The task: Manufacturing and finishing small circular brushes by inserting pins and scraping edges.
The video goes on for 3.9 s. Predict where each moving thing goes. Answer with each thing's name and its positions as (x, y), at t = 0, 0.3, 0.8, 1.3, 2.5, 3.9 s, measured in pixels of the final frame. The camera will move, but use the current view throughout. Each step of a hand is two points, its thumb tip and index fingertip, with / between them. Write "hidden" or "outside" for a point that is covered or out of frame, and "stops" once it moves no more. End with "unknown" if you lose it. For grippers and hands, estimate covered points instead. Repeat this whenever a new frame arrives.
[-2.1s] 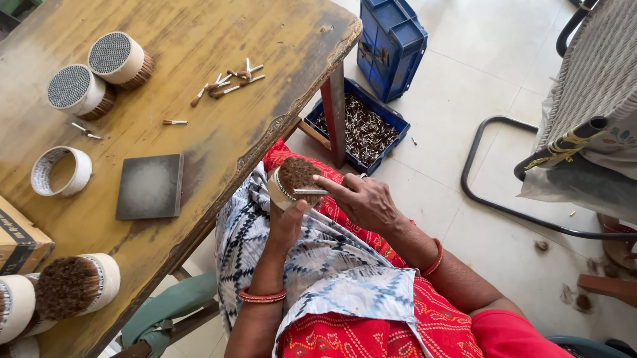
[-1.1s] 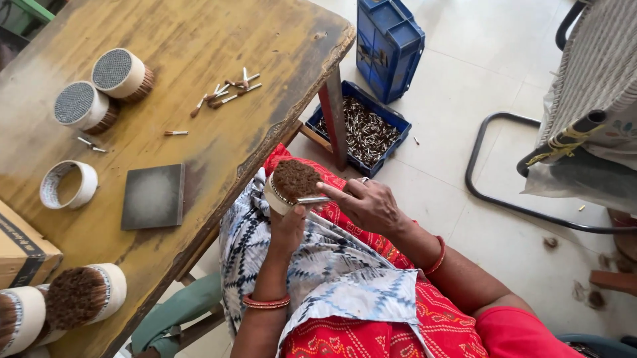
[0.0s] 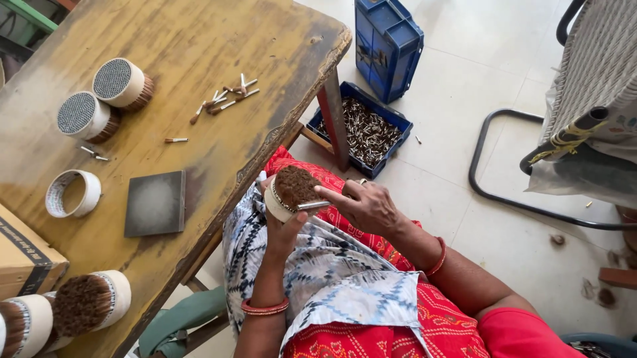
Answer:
round banded bundle of brown brush heads: (292, 192) (295, 195) (289, 190) (305, 200) (292, 195) (279, 202)
metal comb with handle: (320, 205) (313, 186) (339, 170) (317, 190) (310, 194) (315, 220)
left hand: (304, 211)/(282, 176) (305, 214)/(283, 177) (306, 211)/(277, 174) (312, 219)/(294, 182) (300, 215)/(280, 182) (289, 228)/(264, 186)
right hand: (334, 202)/(318, 188) (325, 190)/(312, 171) (353, 179)/(346, 159) (327, 198)/(314, 174) (321, 198)/(306, 178) (327, 219)/(312, 197)

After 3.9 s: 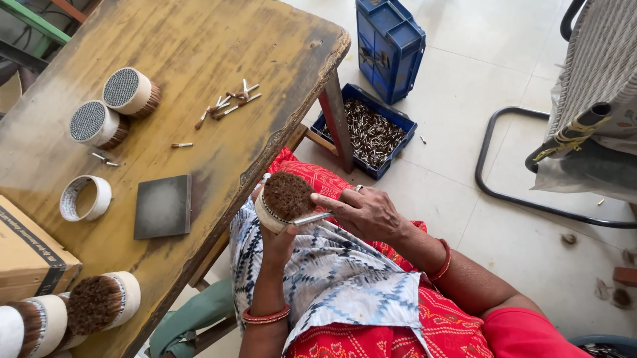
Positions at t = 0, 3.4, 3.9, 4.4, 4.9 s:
round banded bundle of brown brush heads: (284, 200) hidden (153, 209) (152, 206) (151, 204)
metal comb with handle: (318, 217) (339, 204) (329, 191) stops
right hand: (331, 216)/(315, 194) (336, 195)/(323, 197) (330, 189)/(316, 189) stops

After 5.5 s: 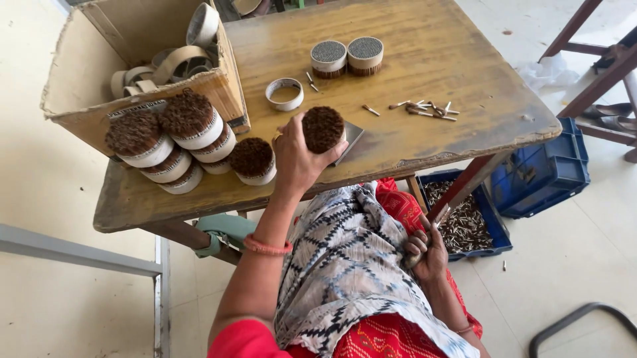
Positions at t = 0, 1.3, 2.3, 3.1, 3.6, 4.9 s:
round banded bundle of brown brush heads: (323, 130) (243, 154) stops
metal comb with handle: (432, 228) (405, 234) (426, 237) (429, 235) (450, 256) (442, 254)
round banded bundle of brown brush heads: (328, 59) (328, 59) (328, 59) (355, 36) (437, 224) (426, 223)
left hand: (344, 145)/(306, 112) (418, 220)/(419, 210) (363, 134)/(355, 99) (368, 43)/(351, 17) (427, 199)/(448, 212) (427, 214)/(427, 217)
right hand: (436, 225)/(422, 214) (416, 235)/(391, 245) (433, 234)/(415, 231) (433, 233)/(419, 229) (456, 252)/(447, 245) (447, 252)/(438, 243)

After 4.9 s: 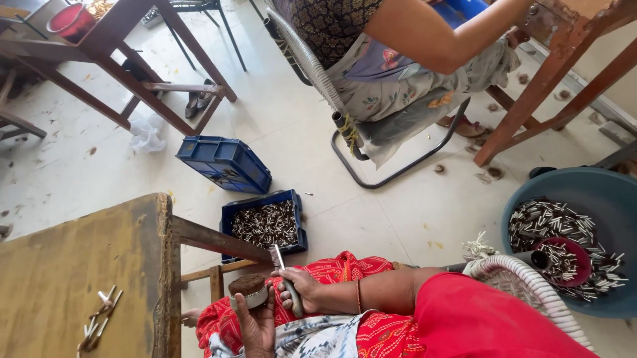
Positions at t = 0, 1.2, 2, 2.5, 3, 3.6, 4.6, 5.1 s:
metal comb with handle: (283, 272) (281, 261) (239, 295) (250, 215) (277, 281) stops
round banded bundle of brown brush heads: (249, 291) (249, 290) (225, 301) (233, 314) (237, 306) (237, 303) stops
left hand: (236, 295)/(245, 284) (240, 298)/(245, 286) (231, 308)/(217, 292) (229, 330)/(215, 301) (227, 309)/(241, 293) (229, 306)/(239, 295) (236, 308)/(240, 295) (237, 307)/(240, 296)
right hand: (281, 269)/(272, 275) (280, 262)/(272, 265) (256, 290)/(235, 283) (256, 232)/(247, 222) (277, 279)/(268, 285) stops

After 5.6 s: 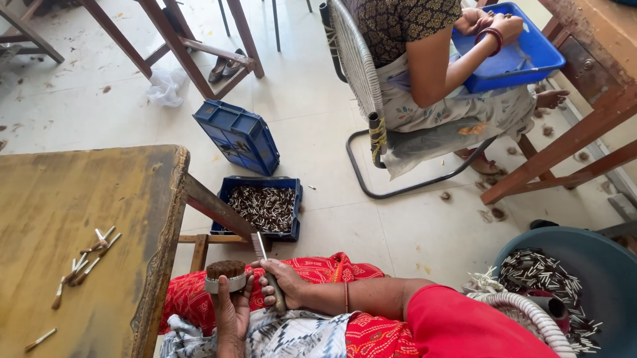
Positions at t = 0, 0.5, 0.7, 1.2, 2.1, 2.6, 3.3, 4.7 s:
metal comb with handle: (266, 263) (266, 259) (265, 264) (233, 266) (256, 210) (268, 261) stops
round banded bundle of brown brush heads: (226, 276) (226, 272) (224, 280) (204, 282) (259, 294) (220, 285) (226, 286) (225, 283)
left hand: (221, 278)/(221, 269) (222, 275)/(223, 263) (219, 282)/(221, 269) (215, 288)/(204, 274) (264, 311)/(234, 277) (211, 286)/(226, 274) (221, 288)/(230, 278) (222, 282)/(231, 275)
right hand: (263, 260)/(252, 266) (264, 257)/(253, 261) (264, 258)/(253, 263) (253, 267)/(234, 255) (259, 223)/(251, 215) (267, 260)/(259, 263) stops

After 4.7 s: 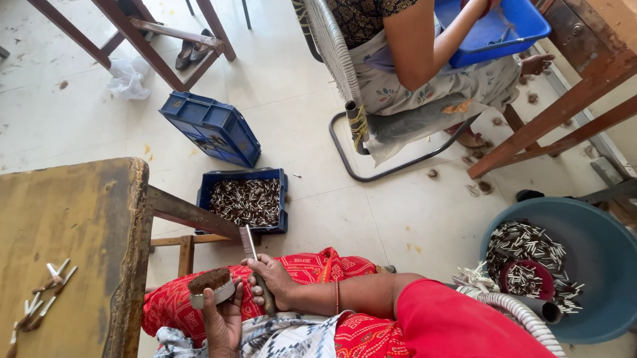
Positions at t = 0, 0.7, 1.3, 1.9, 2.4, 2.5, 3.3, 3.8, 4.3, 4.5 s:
metal comb with handle: (254, 261) (253, 256) (257, 258) (240, 283) (222, 311) (217, 317) (218, 290) (216, 271) (226, 288) (220, 295)
round banded bundle of brown brush heads: (211, 287) (209, 287) (213, 287) (220, 270) (278, 266) (276, 269) (203, 288) (206, 286) (193, 299) (196, 300)
left hand: (207, 288)/(218, 278) (204, 288)/(215, 275) (207, 287)/(218, 276) (202, 296)/(225, 248) (262, 277)/(279, 253) (262, 282)/(275, 257) (213, 295)/(200, 278) (222, 291)/(195, 280) (209, 304)/(176, 295) (210, 303)/(175, 296)
right hand: (250, 259)/(245, 264) (249, 258)/(244, 262) (253, 258)/(247, 263) (241, 283)/(238, 276) (325, 285)/(297, 259) (313, 279)/(289, 261) (239, 282)/(213, 276) (236, 271)/(212, 260) (238, 281)/(217, 273) (238, 289)/(214, 282)

